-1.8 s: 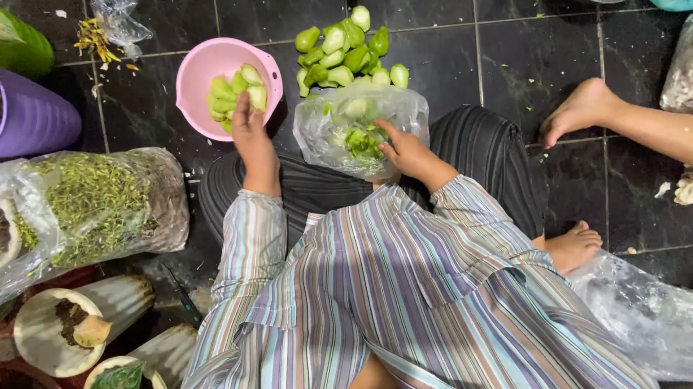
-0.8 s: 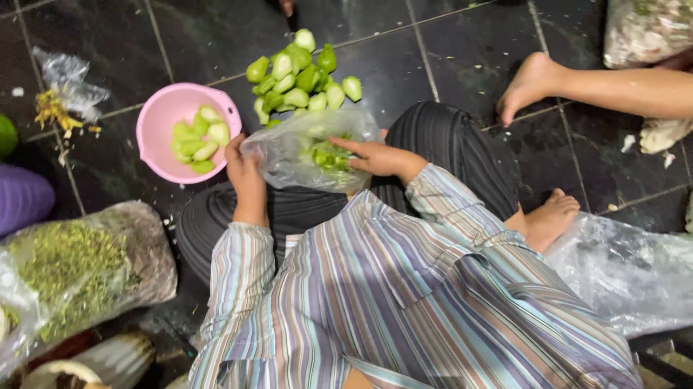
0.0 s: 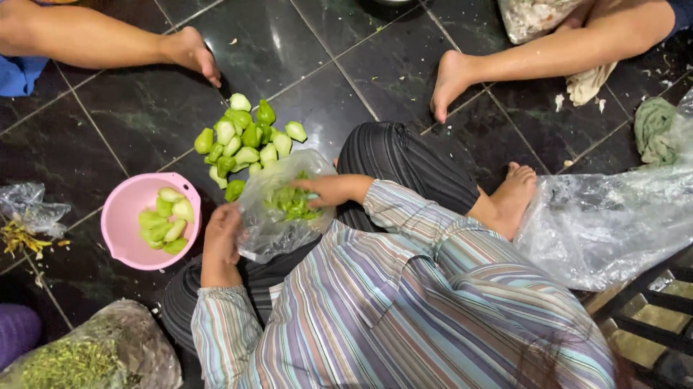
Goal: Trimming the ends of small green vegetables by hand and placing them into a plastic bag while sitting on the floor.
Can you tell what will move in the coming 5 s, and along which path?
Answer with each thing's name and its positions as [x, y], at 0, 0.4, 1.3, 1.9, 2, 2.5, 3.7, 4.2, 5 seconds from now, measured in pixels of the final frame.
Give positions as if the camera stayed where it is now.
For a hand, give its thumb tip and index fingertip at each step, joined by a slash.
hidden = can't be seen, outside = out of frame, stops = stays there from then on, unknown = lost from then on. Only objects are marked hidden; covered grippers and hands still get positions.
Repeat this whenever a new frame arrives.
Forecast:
clear plastic bag of green peels: [284, 204] [283, 210] [279, 205] [287, 206] [284, 207] [271, 201] [277, 190] [278, 191] [276, 212]
small knife with teal handle: [290, 191] [286, 179] [268, 157] [285, 203] [287, 200] [294, 199] [298, 196] [297, 192] [318, 182]
left hand: [234, 206]/[238, 205] [233, 206]/[241, 218] [231, 212]/[232, 206] [263, 221]/[270, 215] [258, 222]/[266, 215] [246, 193]/[242, 184] [276, 178]/[280, 163] [264, 175]/[252, 149] [254, 205]/[215, 174]
right hand: [307, 210]/[287, 185] [291, 190]/[271, 161] [276, 163]/[256, 144] [287, 213]/[264, 189] [287, 213]/[261, 188] [297, 215]/[274, 205] [304, 213]/[280, 199] [301, 209]/[278, 194] [322, 205]/[301, 179]

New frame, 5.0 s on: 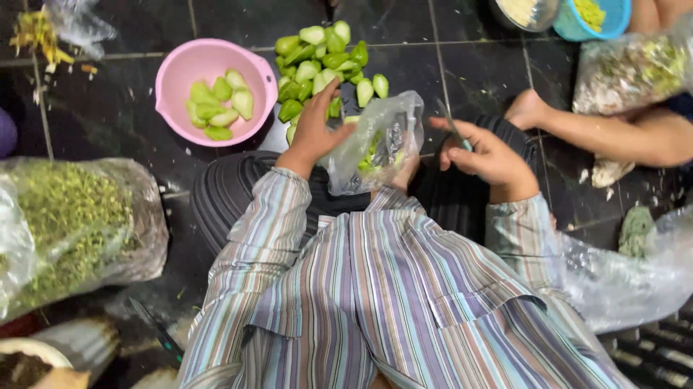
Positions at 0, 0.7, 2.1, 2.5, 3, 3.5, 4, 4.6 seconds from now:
clear plastic bag of green peels: [374, 144] [376, 159] [374, 145] [371, 147] [372, 149] [376, 153] [398, 159] [398, 155]
small knife with teal handle: [455, 130] outside [416, 141] [398, 171] [396, 169] [412, 160] [420, 141] [425, 140]
green chayote half: hidden hidden hidden hidden [289, 107] [305, 108] [357, 133] [399, 183]
left hand: [357, 127]/[338, 77] [346, 166]/[361, 158] [307, 143]/[306, 139] [312, 145]/[318, 130] [308, 119]/[315, 109] [302, 105]/[293, 89] [351, 142]/[346, 121] [401, 182]/[391, 153]
right hand: [447, 153]/[433, 121] [653, 214]/[672, 137] [409, 154]/[418, 108] [396, 186]/[384, 150] [397, 179]/[389, 157] [410, 169]/[399, 147] [425, 155]/[422, 121] [432, 152]/[425, 128]

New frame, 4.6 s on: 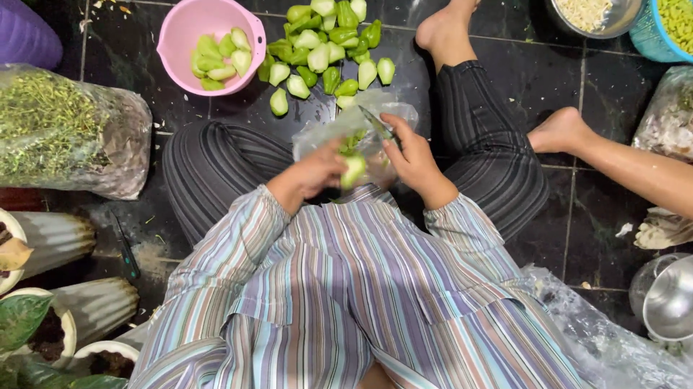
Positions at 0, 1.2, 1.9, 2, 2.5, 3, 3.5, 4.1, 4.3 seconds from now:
clear plastic bag of green peels: [357, 138] [342, 126] stops
small knife with teal handle: [380, 126] [371, 130] [355, 154] [354, 155] [350, 153] stops
green chayote half: [353, 170] [329, 101] [336, 122] [338, 123] [341, 123] stops
left hand: [351, 167]/[354, 136] [325, 101]/[315, 101] [331, 126]/[333, 106] [332, 128]/[336, 107] [333, 129]/[335, 113] stops
right hand: [387, 142]/[383, 113] [370, 136]/[369, 116] [368, 166]/[356, 136] [367, 165]/[353, 134] [365, 162]/[348, 137] [362, 161]/[346, 138] [362, 160]/[348, 138] stops

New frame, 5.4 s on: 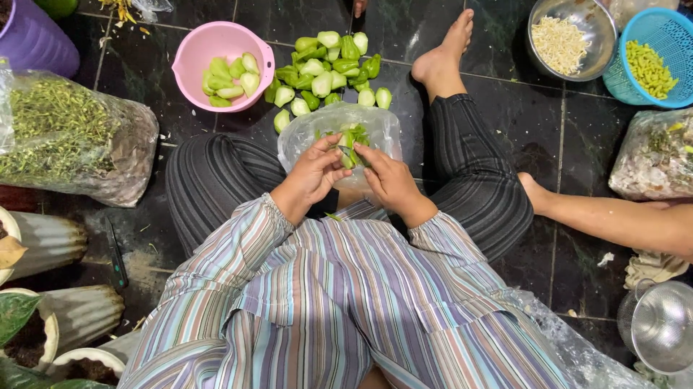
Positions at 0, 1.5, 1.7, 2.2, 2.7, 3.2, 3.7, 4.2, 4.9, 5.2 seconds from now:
right hand: [366, 168]/[354, 144] [368, 168]/[356, 143] [369, 166]/[356, 143] [371, 166]/[355, 140] [368, 164]/[353, 140] [368, 164]/[353, 138] [368, 163]/[352, 143] [369, 160]/[352, 139] [367, 159]/[351, 139] [366, 153]/[353, 135]

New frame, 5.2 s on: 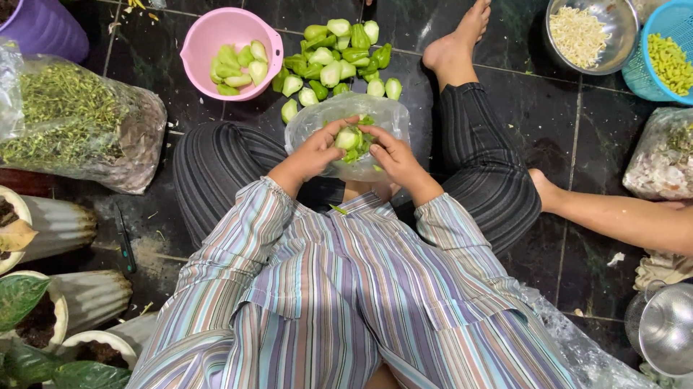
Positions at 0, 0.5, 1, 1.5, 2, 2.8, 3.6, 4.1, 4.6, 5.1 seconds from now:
small knife with teal handle: [366, 140] [372, 132] [376, 130] [357, 138] [341, 147] [342, 145] [342, 141] stops
green chayote half: [346, 138] [328, 124] [318, 119] [332, 124] [336, 123] [341, 129] [343, 129] [344, 130] [345, 132] [347, 135]
left hand: [346, 149]/[357, 117] [319, 125]/[333, 120] [310, 119]/[329, 111] [329, 130]/[330, 111] [332, 139]/[330, 117] [342, 144]/[340, 120] [343, 143]/[340, 121] [344, 142]/[343, 123] stops
right hand: [373, 145]/[361, 126] [376, 140]/[363, 117] [377, 142]/[373, 106] [365, 157]/[370, 117] [362, 161]/[353, 132] [362, 160]/[350, 137] [363, 156]/[350, 133] stops

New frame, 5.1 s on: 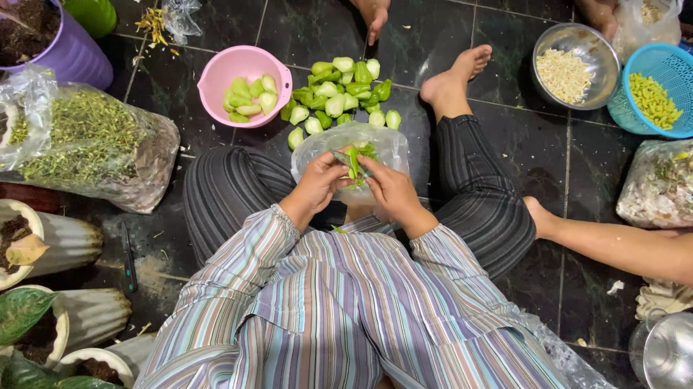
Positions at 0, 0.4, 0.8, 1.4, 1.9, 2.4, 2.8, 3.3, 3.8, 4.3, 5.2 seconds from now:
small knife with teal handle: [349, 162] [348, 160] [349, 159] [355, 158] [357, 158] [359, 161] [374, 168] [375, 144] [383, 145] [374, 136] [356, 158]
green chayote half: [351, 159] [352, 160] [351, 164] [350, 168] [352, 169] [351, 167] [354, 171] [345, 161] [336, 149] [336, 126] [346, 135]
left hand: [349, 168]/[351, 147] [349, 168]/[351, 150] [352, 168]/[354, 152] [354, 171]/[354, 158] [353, 170]/[355, 157] [353, 170]/[351, 155] [355, 172]/[356, 158] [345, 167]/[344, 144] [335, 152]/[334, 133] [329, 130]/[329, 106] [340, 139]/[343, 119]
right hand: [369, 178]/[359, 157] [369, 177]/[360, 156] [371, 176]/[361, 154] [374, 175]/[361, 155] [376, 175]/[364, 152] [375, 176]/[364, 154] [379, 174]/[363, 150] [385, 164]/[378, 138] [397, 173]/[377, 148] [386, 160]/[386, 129] [369, 173]/[360, 149]

